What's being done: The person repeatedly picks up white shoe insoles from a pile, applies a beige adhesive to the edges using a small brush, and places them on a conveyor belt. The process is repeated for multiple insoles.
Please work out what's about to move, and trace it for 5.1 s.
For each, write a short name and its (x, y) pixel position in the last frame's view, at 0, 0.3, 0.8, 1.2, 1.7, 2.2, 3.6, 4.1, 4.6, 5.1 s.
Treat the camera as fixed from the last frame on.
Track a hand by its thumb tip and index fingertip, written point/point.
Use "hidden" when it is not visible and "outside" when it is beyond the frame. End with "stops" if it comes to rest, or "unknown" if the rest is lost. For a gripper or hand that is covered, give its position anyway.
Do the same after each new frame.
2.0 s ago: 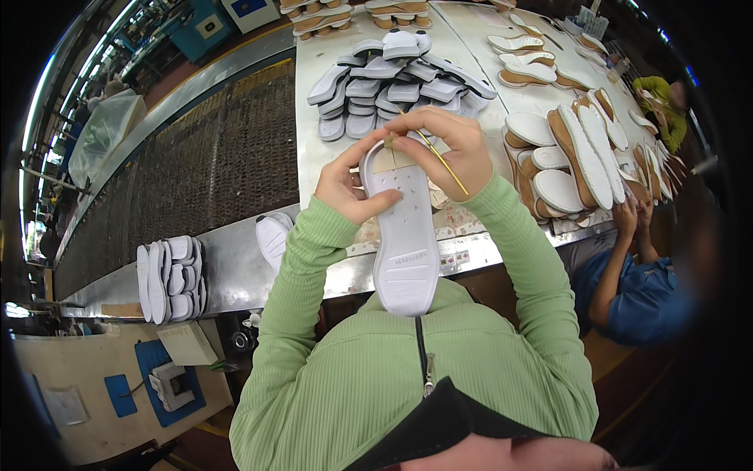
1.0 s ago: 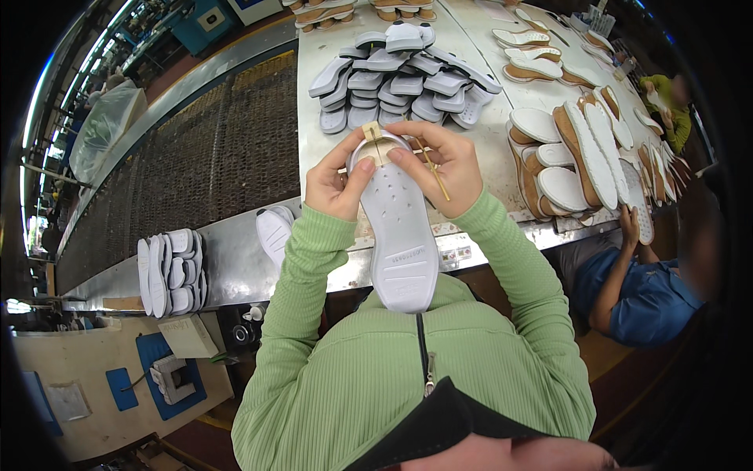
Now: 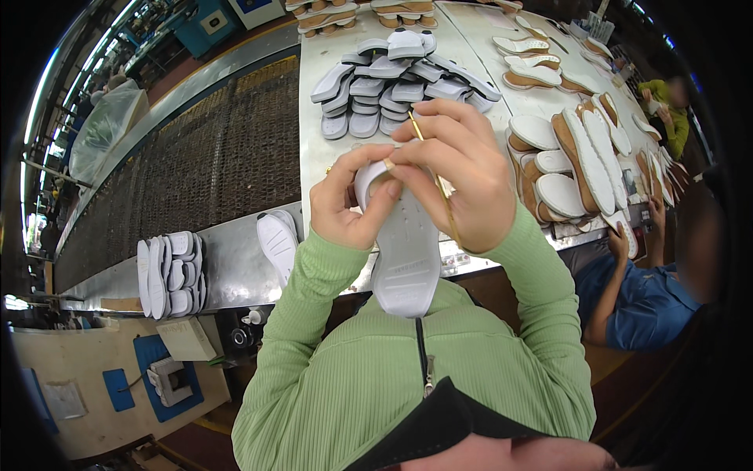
thin yellow stick tool: (435, 174) (550, 206) (479, 130) (450, 143) (456, 244) (510, 221) (505, 199) (472, 181) (405, 160) (416, 177)
small beige heel template: (382, 177) (408, 206) (413, 220) (408, 224) (385, 211) (449, 208) (438, 183) (399, 183) (374, 160) (364, 155)
white shoe sole: (404, 235) (410, 247) (412, 258) (409, 258) (396, 240) (336, 192) (334, 163) stops
white shoe sole: (277, 244) (277, 244) (277, 244) (277, 244) (277, 244) (277, 244) (254, 245) (390, 222) (388, 233) (386, 230)
left hand: (396, 183)/(385, 143) (402, 223)/(399, 183) (399, 234)/(407, 195) (399, 228)/(403, 190) (386, 203)/(359, 162) (282, 185)/(278, 181) (225, 218)/(201, 206) (363, 152)/(369, 128) (362, 164)/(359, 135) (355, 167)/(351, 140)
right hand: (412, 168)/(402, 150) (465, 191)/(435, 151) (416, 204)/(428, 193) (410, 201)/(416, 187) (410, 229)/(399, 210) (466, 209)/(464, 189) (460, 184)/(457, 160) (425, 167)/(419, 140) (375, 146)/(366, 123) (383, 164)/(380, 139)

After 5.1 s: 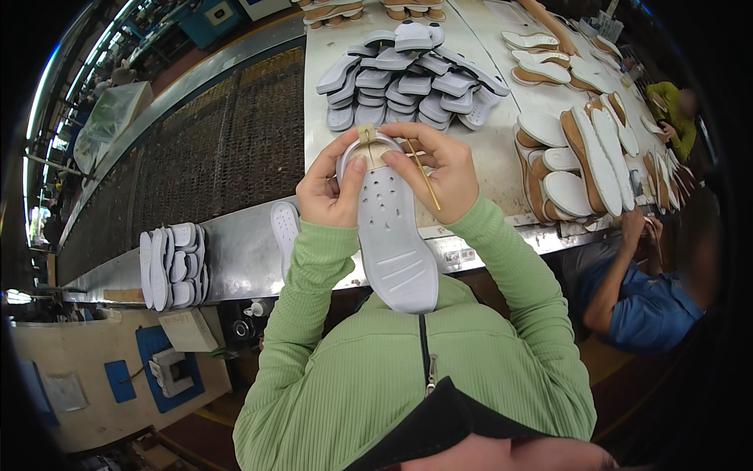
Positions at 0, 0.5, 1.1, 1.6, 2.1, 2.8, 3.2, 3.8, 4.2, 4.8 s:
thin yellow stick tool: (422, 172) (420, 174) (417, 175) (426, 179) (419, 131) (459, 117) (448, 143) (475, 267) (527, 232) (510, 211)
small beige heel template: (369, 148) (363, 153) (359, 155) (359, 155) (382, 182) (404, 222) (402, 223) (396, 242) (459, 224) (447, 199)
white shoe sole: (391, 226) (389, 228) (389, 229) (391, 233) (396, 244) (400, 262) (396, 262) (373, 227) (340, 205) (314, 158)
white shoe sole: (285, 230) (285, 230) (285, 230) (285, 230) (285, 230) (285, 230) (285, 230) (285, 230) (285, 230) (295, 248)
left hand: (360, 160)/(356, 132) (356, 167)/(349, 136) (353, 171)/(342, 137) (370, 170)/(350, 137) (389, 197)/(373, 159) (397, 234)/(393, 200) (395, 229)/(389, 197) (386, 206)/(348, 160) (290, 160)/(285, 151) (296, 222)/(269, 218)
right hand: (389, 158)/(386, 131) (384, 163)/(380, 133) (381, 163)/(377, 134) (387, 162)/(386, 133) (413, 177)/(400, 150) (405, 202)/(411, 191) (399, 197)/(404, 182) (426, 279)/(419, 256) (475, 232)/(476, 207) (466, 211)/(466, 183)

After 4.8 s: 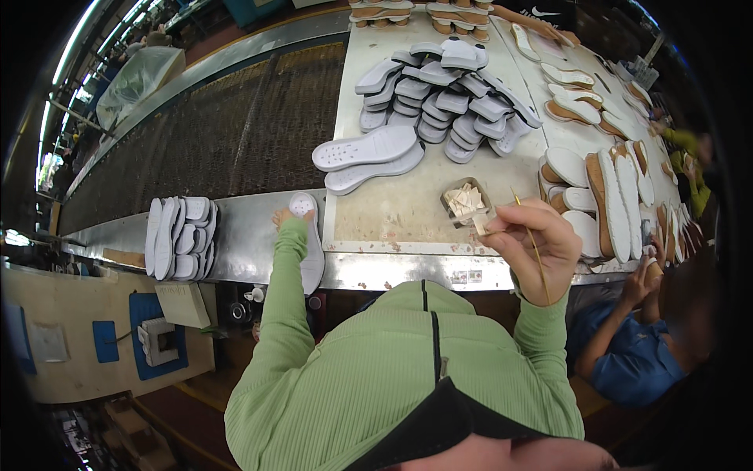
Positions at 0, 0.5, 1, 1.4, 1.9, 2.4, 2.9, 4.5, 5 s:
thin yellow stick tool: (533, 245) (532, 235) (517, 200) (479, 178) (464, 176) (470, 180) (479, 192) (517, 200) (499, 288)
small beige heel template: (476, 224) (474, 212) (456, 192) (433, 168) (420, 163) (420, 159) (425, 164) (448, 239) (435, 253)
white shoe sole: (308, 241) (314, 220) (434, 230) (438, 247) (435, 246) (434, 239) (436, 243) (435, 271) (424, 247)
left hand: (311, 215)/(284, 207) (304, 185)/(295, 157) (420, 174)/(412, 122) (430, 200)/(430, 145) (416, 172)/(417, 141) (414, 174)/(416, 142) (430, 178)/(424, 151) (430, 247)/(444, 212) (432, 231)/(415, 180)
right hand: (492, 238)/(498, 212) (495, 220)/(497, 205) (480, 192)/(480, 173) (446, 164)/(439, 147) (434, 159)/(431, 140) (438, 171)/(438, 147) (443, 174)/(446, 149) (462, 226)/(469, 212) (453, 285)/(459, 271)

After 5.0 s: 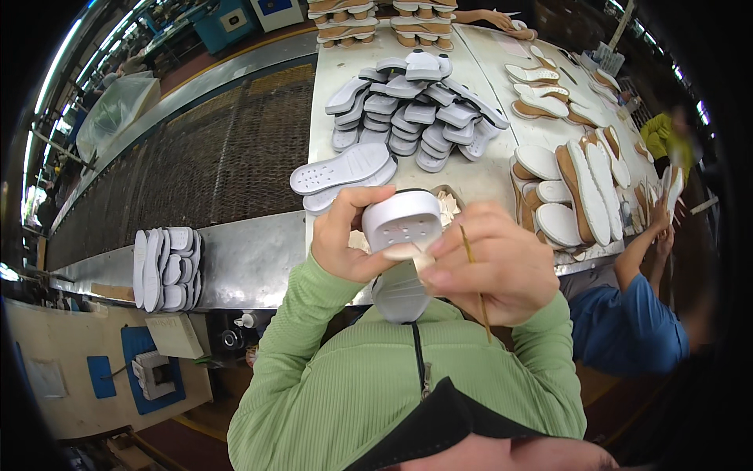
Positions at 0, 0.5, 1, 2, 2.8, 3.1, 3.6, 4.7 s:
thin yellow stick tool: (475, 280) (507, 261) (489, 216) (402, 217) (389, 193) (393, 200) (394, 202) (501, 252)
small beige heel template: (409, 256) (440, 259) (444, 249) (379, 230) (369, 208) (370, 211) (371, 209) (455, 233)
white shoe sole: (401, 253) (355, 165) (363, 170) stops
stack of white shoe soles: (148, 270) (148, 270) (148, 270) (149, 268) (137, 267) (140, 268) (141, 266) (324, 243)
left hand: (408, 238)/(387, 190) (298, 130)/(290, 130) (268, 232)/(261, 229) (156, 293)/(166, 307) (130, 295)/(133, 303) (135, 299)/(145, 298) (139, 291)/(148, 302) (274, 234)/(277, 230)
right hand: (431, 283)/(434, 268) (458, 265)/(474, 249) (463, 240)/(471, 226) (374, 206)/(373, 189) (364, 186)/(366, 170) (366, 188)/(369, 174) (367, 187)/(370, 176) (471, 227)/(478, 210)

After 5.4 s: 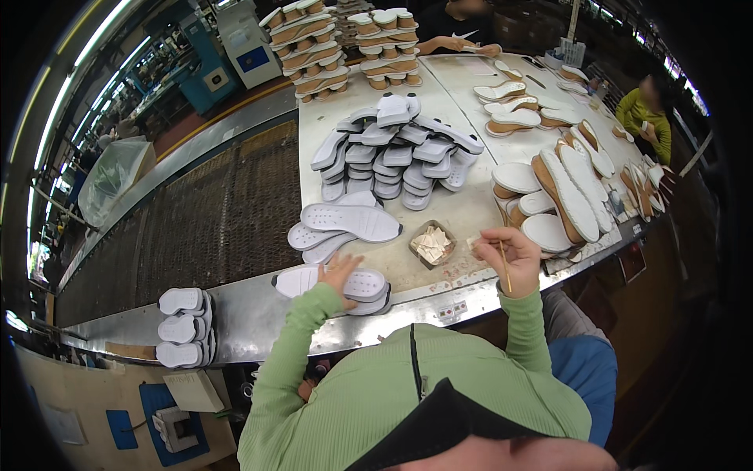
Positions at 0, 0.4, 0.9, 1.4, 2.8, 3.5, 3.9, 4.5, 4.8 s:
thin yellow stick tool: (506, 265) (511, 270) (508, 262) (494, 262) (384, 214) (386, 226) (389, 231) (397, 235) (395, 235)
small beige heel template: (469, 247) (471, 245) (468, 238) (460, 238) (362, 221) (353, 215) stops
white shoe sole: (331, 283) (339, 257) (410, 271) (418, 279) (382, 288) (381, 288) (386, 287) stops
left hand: (351, 303)/(356, 261) (354, 255)/(341, 211) (378, 219)/(367, 184) (381, 234)/(372, 193) (364, 234)/(353, 198) (349, 229)/(342, 201) stops
right hand: (481, 249)/(483, 232) (487, 253)/(490, 236) (483, 243)/(485, 229) (470, 245)/(472, 229) (365, 211)/(360, 200) (367, 224)/(366, 198) (369, 226)/(366, 200) stops

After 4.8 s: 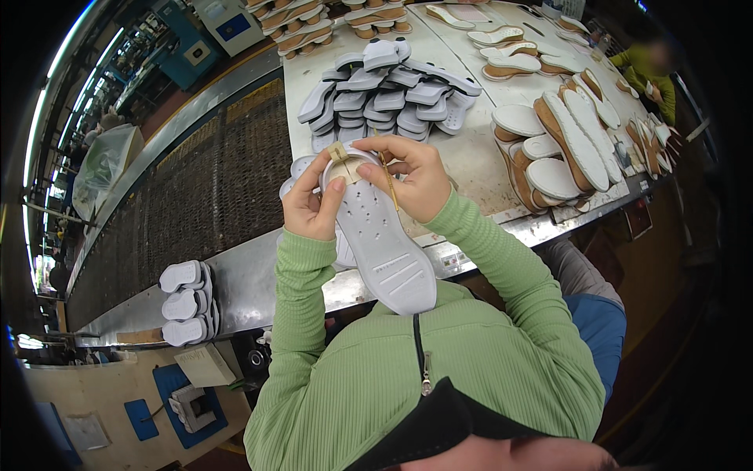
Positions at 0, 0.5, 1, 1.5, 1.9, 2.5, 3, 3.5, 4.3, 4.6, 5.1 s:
thin yellow stick tool: (388, 179) (394, 166) (478, 181) (410, 112) (399, 126) (451, 236) (489, 207) (507, 202) (487, 184) (488, 172) (434, 169)
small beige heel template: (342, 162) (347, 168) (367, 193) (385, 210) (382, 208) (376, 222) (427, 201) (437, 182) (421, 166) (432, 148) (379, 176)
white shoe sole: (378, 233) (379, 235) (386, 243) (394, 252) (392, 252) (381, 238) (327, 164) (372, 126) stops
white shoe sole: (344, 251) (344, 251) (344, 251) (344, 251) (344, 251) (344, 251) (344, 251) (333, 245) (353, 206) (379, 215) (384, 225)
left hand: (340, 180)/(329, 148) (359, 179)/(341, 148) (374, 207)/(359, 173) (386, 226)/(373, 192) (384, 223)/(374, 191) (375, 208)/(346, 174) (266, 152)/(262, 148) (287, 238)/(264, 242) (307, 152)/(291, 127) (358, 155)/(345, 127) (335, 160)/(347, 141)
right hand: (362, 174)/(357, 146) (370, 170)/(362, 143) (402, 172)/(376, 139) (380, 191)/(393, 177) (378, 190)/(384, 175) (403, 240)/(394, 226) (447, 213)/(442, 195) (457, 196)/(458, 176) (446, 177)/(441, 154) (446, 159)/(441, 136) (395, 164)/(385, 144)

